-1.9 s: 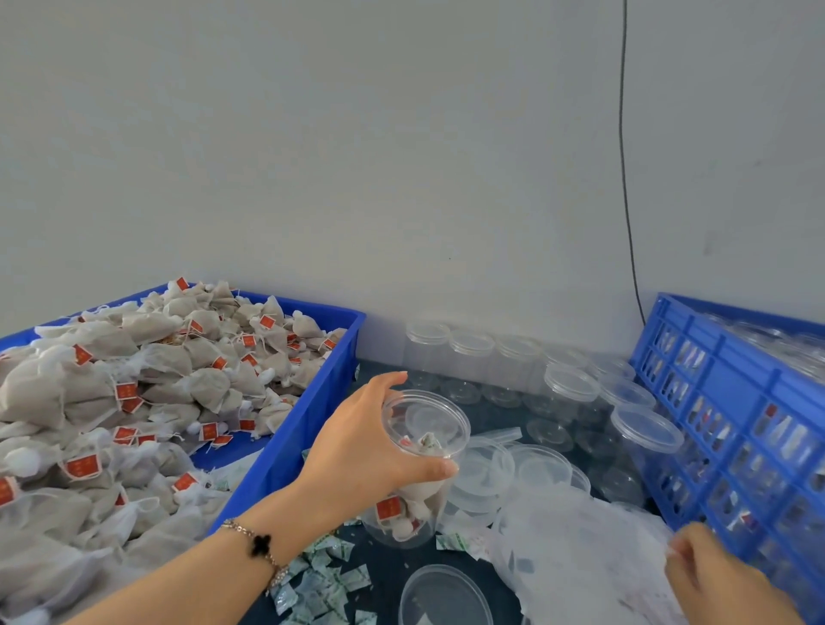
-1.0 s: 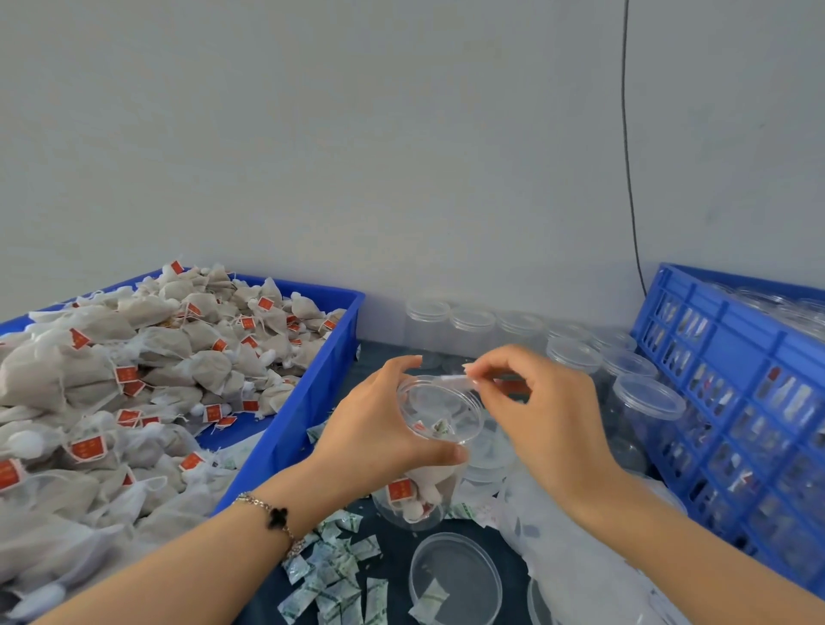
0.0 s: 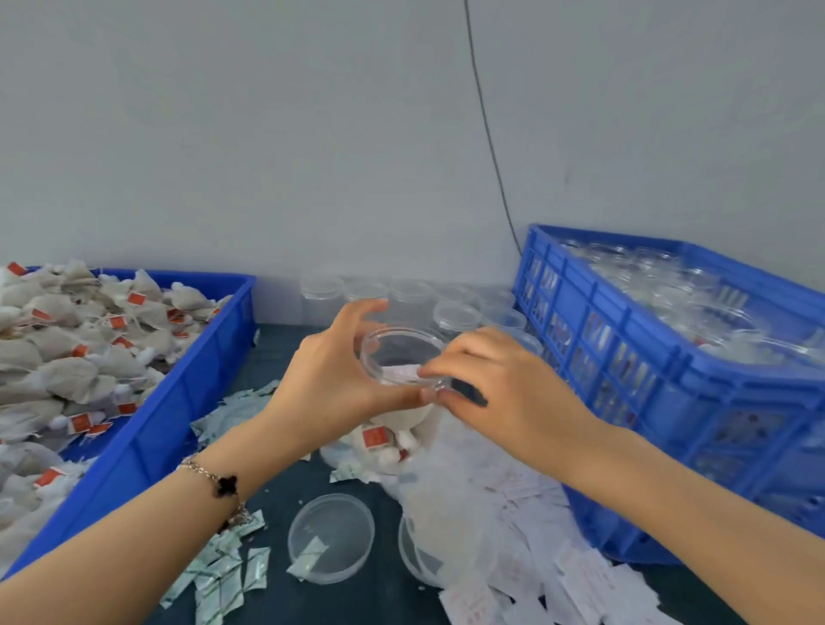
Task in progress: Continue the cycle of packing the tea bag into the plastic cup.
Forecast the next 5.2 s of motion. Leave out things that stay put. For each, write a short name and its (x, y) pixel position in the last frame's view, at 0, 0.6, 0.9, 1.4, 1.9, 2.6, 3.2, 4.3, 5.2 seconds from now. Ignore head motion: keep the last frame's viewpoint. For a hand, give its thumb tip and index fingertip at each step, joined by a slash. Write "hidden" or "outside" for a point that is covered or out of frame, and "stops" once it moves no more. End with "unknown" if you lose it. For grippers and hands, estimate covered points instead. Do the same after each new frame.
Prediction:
clear plastic jar of tea bags: (393, 399) outside outside outside (746, 307) (724, 294) hidden hidden hidden
clear plastic jar: (365, 296) (365, 296) (365, 296) (365, 296) (365, 296) (365, 296) (365, 296) (366, 311) (349, 319)
translucent plastic lid: (365, 289) (365, 289) (365, 289) (365, 289) (365, 289) (365, 289) (365, 289) (366, 287) (348, 295)
left hand: (431, 406)/(389, 302) outside outside outside (761, 299)/(719, 280) (713, 255)/(685, 256) (325, 250)/(305, 253) (359, 329)/(359, 313) (359, 331)/(331, 316)
right hand: (426, 400)/(415, 379) outside outside outside (775, 289)/(756, 290) (763, 283)/(765, 288) (507, 238)/(496, 240) (362, 331)/(386, 312) (365, 336)/(390, 314)

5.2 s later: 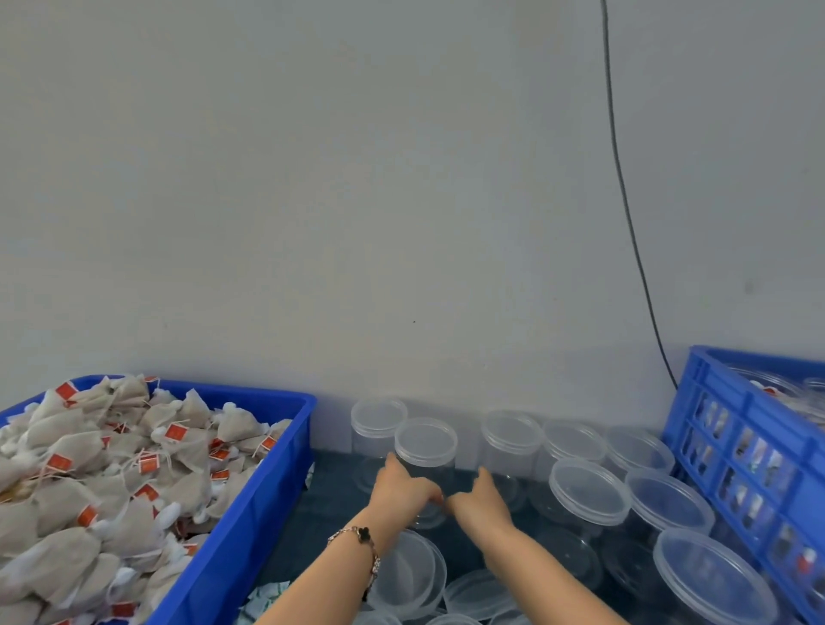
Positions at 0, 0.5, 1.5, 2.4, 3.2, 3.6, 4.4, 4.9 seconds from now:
clear plastic jar: (425, 474) (435, 467) outside outside outside outside outside outside
translucent plastic lid: (425, 441) (430, 425) outside outside outside outside outside outside
left hand: (440, 499)/(401, 460) (450, 486)/(413, 434) outside outside outside outside/(266, 593) outside outside/(278, 566)
right hand: (447, 506)/(481, 465) (480, 498)/(460, 437) outside/(403, 566) outside/(334, 608) outside outside/(437, 602) outside/(322, 591) outside

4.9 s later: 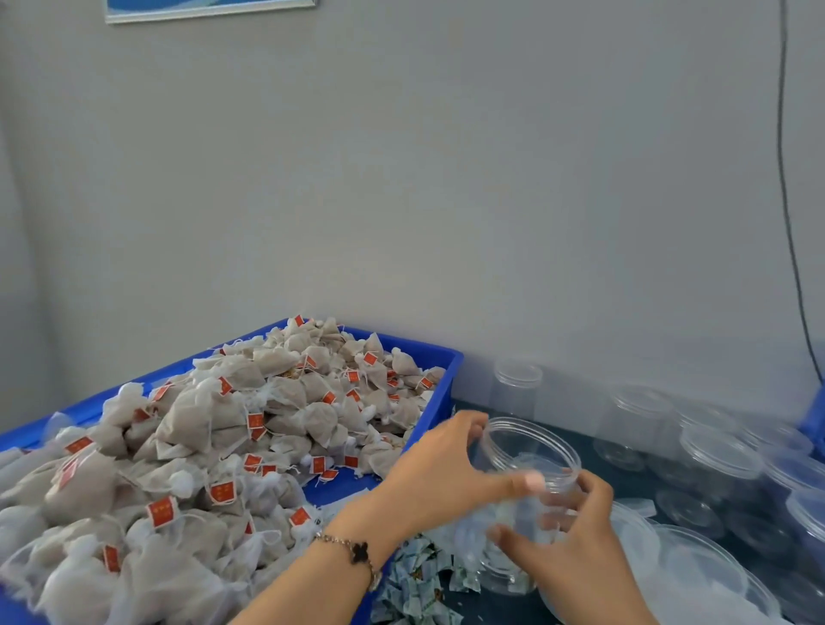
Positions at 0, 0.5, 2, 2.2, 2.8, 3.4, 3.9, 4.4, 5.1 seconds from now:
clear plastic jar: (518, 505) (499, 548) (502, 601) (498, 592) (490, 601) (486, 604) (482, 612) (485, 619) (481, 623)
tea bag with red tag: hidden hidden (513, 561) (511, 600) (501, 617) (498, 622) outside outside outside
tea bag with red tag: hidden hidden hidden hidden hidden (352, 472) (480, 469) (502, 541) (491, 540)
left hand: (554, 475)/(506, 418) (312, 485)/(285, 467) (533, 491)/(541, 471) (426, 417)/(427, 407) (304, 519)/(306, 498) (341, 453)/(330, 456) (457, 449)/(462, 442) (487, 516)/(496, 502) (485, 515)/(498, 499)
right hand: (482, 536)/(560, 467) (462, 591)/(543, 502) outside/(514, 534) outside/(522, 550) outside/(495, 567) outside/(497, 575) outside/(484, 564) outside/(492, 551) outside/(486, 552)

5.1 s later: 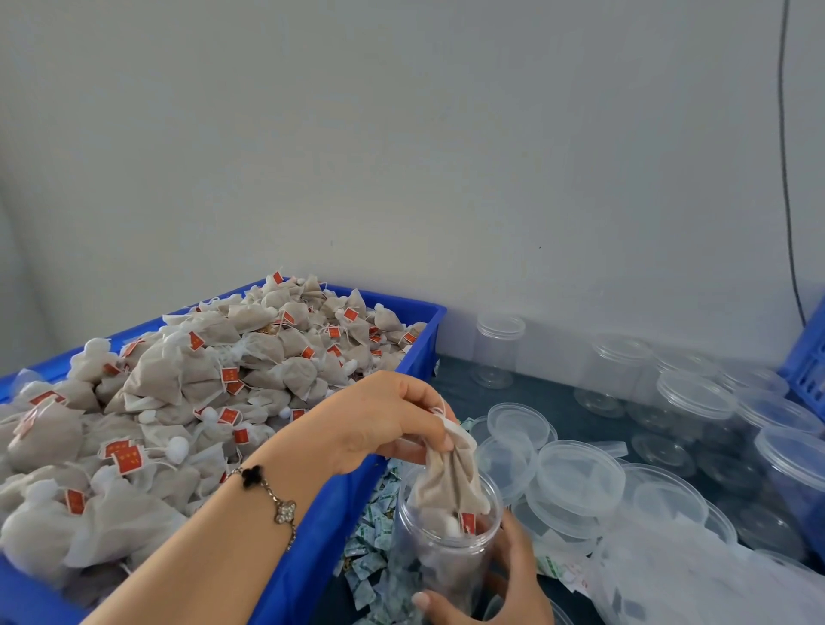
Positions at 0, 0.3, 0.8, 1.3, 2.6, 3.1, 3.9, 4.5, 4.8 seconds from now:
clear plastic jar: (442, 550) (443, 540) (436, 451) (437, 446) (460, 433) (453, 434) (436, 445) (449, 436) (454, 442)
tea bag with red tag: (449, 564) (449, 559) (438, 473) (438, 468) (460, 465) (455, 465) (439, 474) (451, 465) (456, 470)
tea bag with red tag: (450, 474) (448, 463) (437, 405) (431, 422) (451, 437) (446, 439) (429, 450) (442, 443) (447, 449)
tea bag with red tag: hidden hidden hidden hidden hidden hidden (409, 336) (457, 417) (461, 427)
left hand: (446, 452)/(457, 435) (447, 441)/(456, 424) (441, 381)/(439, 359) (426, 349)/(422, 330) (349, 355)/(343, 337) (268, 452)/(259, 437) (420, 333)/(408, 313) (427, 347)/(421, 369) (446, 388)/(431, 369)
right hand: (403, 610)/(450, 487) (401, 609)/(457, 481) (399, 502)/(468, 415) (409, 493)/(477, 407) (434, 479)/(495, 391) (429, 481)/(494, 396) (406, 489)/(482, 406) (418, 475)/(487, 400) (421, 472)/(488, 397)

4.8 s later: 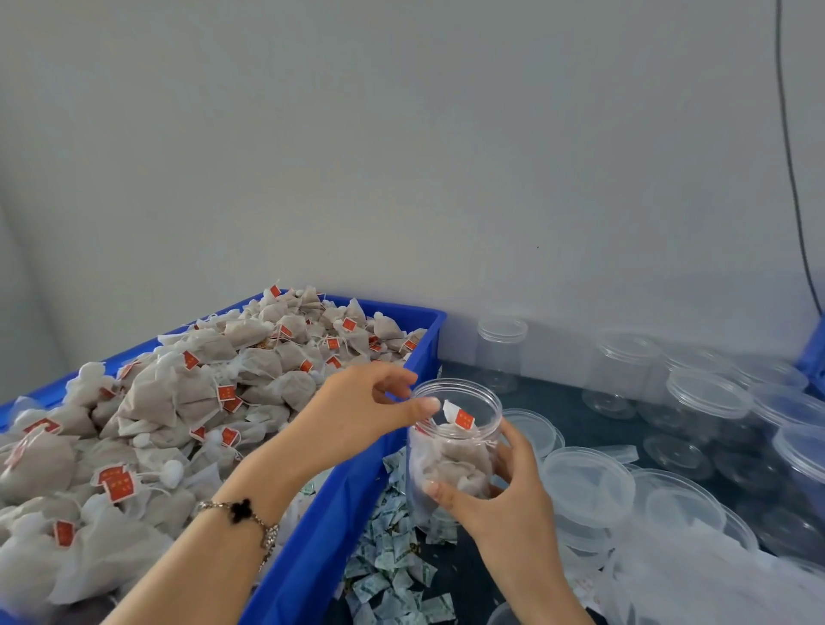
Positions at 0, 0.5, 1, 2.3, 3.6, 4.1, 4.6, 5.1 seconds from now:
clear plastic jar: (451, 456) (426, 437) (430, 445) outside outside hidden hidden outside
tea bag with red tag: (454, 486) (424, 473) (423, 481) outside hidden hidden hidden hidden
tea bag with red tag: (445, 464) (414, 458) (413, 468) outside hidden hidden hidden hidden
tea bag with red tag: (458, 441) (427, 417) (430, 427) (747, 572) outside hidden hidden hidden
left hand: (439, 402)/(425, 380) (456, 444)/(421, 355) (459, 457)/(425, 358) outside/(698, 437) outside unknown
right hand: (418, 489)/(485, 407) (440, 554)/(429, 509) (438, 536)/(436, 534) outside outside unknown

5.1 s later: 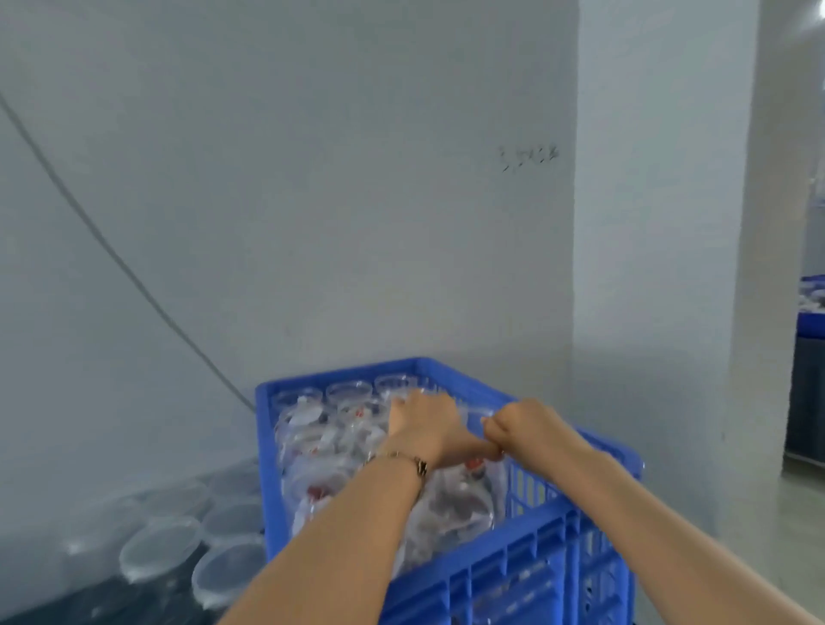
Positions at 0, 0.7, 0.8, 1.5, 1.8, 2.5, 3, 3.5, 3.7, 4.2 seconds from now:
clear plastic jar: (477, 451) (474, 468) (472, 466) (471, 458) hidden hidden hidden hidden hidden hidden
left hand: (498, 451)/(459, 448) (499, 464)/(447, 461) (492, 461)/(443, 454) (49, 462)/outside outside outside outside outside outside outside
right hand: (487, 416)/(503, 443) (486, 439)/(505, 464) (481, 437)/(486, 464) (475, 418)/(479, 436) (184, 423)/(173, 452) outside outside outside outside outside

